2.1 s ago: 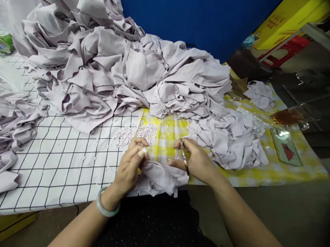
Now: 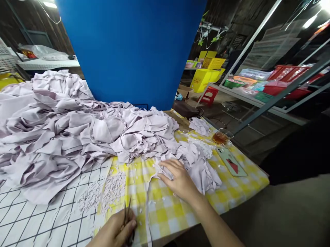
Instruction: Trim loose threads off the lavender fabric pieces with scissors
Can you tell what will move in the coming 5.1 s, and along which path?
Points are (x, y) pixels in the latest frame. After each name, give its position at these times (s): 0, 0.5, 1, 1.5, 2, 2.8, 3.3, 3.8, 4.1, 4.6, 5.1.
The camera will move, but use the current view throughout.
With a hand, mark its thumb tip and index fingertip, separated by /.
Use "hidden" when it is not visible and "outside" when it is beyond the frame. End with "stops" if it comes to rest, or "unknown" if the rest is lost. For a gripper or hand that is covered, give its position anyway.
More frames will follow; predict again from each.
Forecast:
metal scissors: (127, 218) (114, 220) (120, 218) (113, 229) stops
lavender fabric piece with long strap: (165, 170) (178, 178) stops
lavender fabric piece: hidden (155, 126) (155, 126) (150, 128) (153, 138) (140, 145) (127, 115) (132, 118) hidden hidden hidden
lavender fabric piece: hidden hidden hidden hidden hidden hidden (162, 126) (164, 129) (169, 124) (170, 148) (157, 161)
left hand: (135, 215)/(133, 226) (121, 224)/(120, 211) (124, 221)/(124, 205) (140, 167)/(141, 163) (139, 155)/(140, 156) (145, 147)/(147, 145) (130, 117)/(125, 99) (150, 137)/(155, 134) (151, 136)/(155, 133) (165, 157)/(167, 159) (154, 169)/(154, 160)
right hand: (159, 176)/(158, 168) (196, 190)/(192, 193) (161, 134)/(160, 130) (165, 134)/(160, 133) (170, 142)/(167, 141) (139, 154)/(134, 152) (174, 138)/(175, 137) (174, 124)/(179, 127) (175, 106)/(177, 111) (169, 109)/(173, 114) (153, 173)/(151, 169)

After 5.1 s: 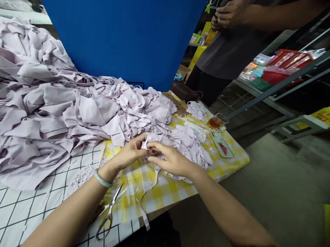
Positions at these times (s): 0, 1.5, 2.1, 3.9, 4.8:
lavender fabric piece: (155, 144) (154, 151) (167, 155) (154, 75) (177, 127)
left hand: (152, 152)/(152, 144) (169, 153)/(167, 153) (158, 152)/(158, 157) (167, 63)/(160, 20) (169, 128)/(162, 131)
right hand: (152, 157)/(149, 152) (170, 168)/(170, 169) (164, 136)/(169, 144) (172, 41)/(161, 54) (185, 111)/(184, 112)

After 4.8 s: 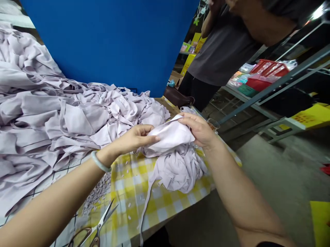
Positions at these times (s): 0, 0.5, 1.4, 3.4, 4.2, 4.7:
lavender fabric piece with long strap: (176, 172) (176, 172) (176, 172) (176, 172) (179, 176) outside
lavender fabric piece: (169, 137) (163, 126) (173, 151) hidden hidden hidden
left hand: (161, 139)/(154, 142) (119, 86)/(107, 91) (143, 140)/(142, 143) unknown
right hand: (177, 121)/(176, 121) (193, 131)/(190, 134) (190, 137)/(190, 136) (172, 137)/(174, 135) (172, 148)/(171, 139) (171, 213)/(157, 180)

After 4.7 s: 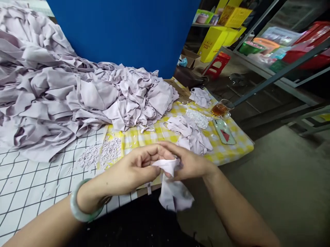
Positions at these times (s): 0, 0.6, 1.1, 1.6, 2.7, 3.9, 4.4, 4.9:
metal scissors: (111, 178) (111, 178) (111, 178) (111, 178) (133, 145) (150, 140) (141, 153) (136, 158)
lavender fabric piece with long strap: (174, 187) (154, 168) (150, 165) (148, 170) (147, 177) (135, 173) (125, 172) (126, 175)
left hand: (168, 172)/(173, 165) (136, 168)/(140, 172) (143, 181)/(150, 184) (151, 191)/(156, 202) (153, 213)/(154, 225) (123, 169)/(132, 174) (114, 163)/(123, 170) (116, 165)/(125, 170)
right hand: (168, 169)/(158, 145) (163, 164)/(158, 146) (159, 153)/(164, 161) (160, 170)/(165, 179) (138, 146)/(140, 146) (154, 141)/(152, 136) (138, 165)/(137, 149) (138, 162)/(135, 150)

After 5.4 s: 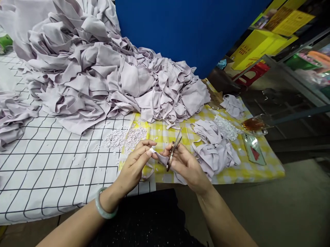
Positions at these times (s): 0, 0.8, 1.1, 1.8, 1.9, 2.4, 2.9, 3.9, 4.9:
metal scissors: (172, 153) (154, 158) (153, 158) (152, 158) (152, 158) (162, 144) (189, 160) hidden (172, 178)
lavender fabric piece with long strap: (169, 165) (150, 164) (149, 163) (149, 162) (150, 162) (158, 164) (158, 166) (166, 174) (153, 172)
left hand: (151, 150)/(158, 159) (141, 150)/(148, 157) (140, 149)/(146, 156) (142, 152)/(148, 157) (141, 152)/(148, 157) (142, 149)/(147, 157) (130, 158)/(130, 170) (183, 187)/(182, 186) (149, 176)/(156, 197)
right hand: (169, 161)/(167, 150) (146, 169)/(156, 162) (144, 168)/(157, 165) (144, 166)/(160, 166) (144, 165)/(160, 166) (155, 150)/(168, 153) (190, 162)/(189, 160) unknown

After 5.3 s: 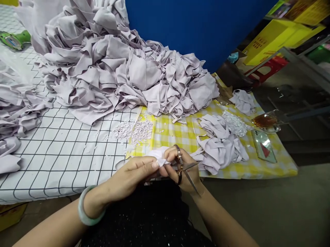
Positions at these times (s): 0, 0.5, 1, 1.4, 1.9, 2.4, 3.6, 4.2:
metal scissors: (183, 169) (161, 158) (153, 154) (152, 153) (151, 153) (154, 152) (210, 136) (236, 124)
lavender fabric piece with long strap: (160, 159) (150, 176) (149, 169) (150, 168) (150, 171) (152, 172) hidden hidden
left hand: (159, 162)/(165, 177) (142, 144)/(148, 156) (139, 142)/(146, 151) (140, 143)/(146, 152) (142, 144)/(147, 153) (146, 143)/(150, 154) unknown
right hand: (163, 162)/(169, 163) (145, 161)/(152, 158) (146, 158)/(157, 161) (148, 156)/(159, 160) (149, 157)/(158, 162) (151, 156)/(161, 164) (203, 134)/(205, 135) (234, 131)/(241, 131)

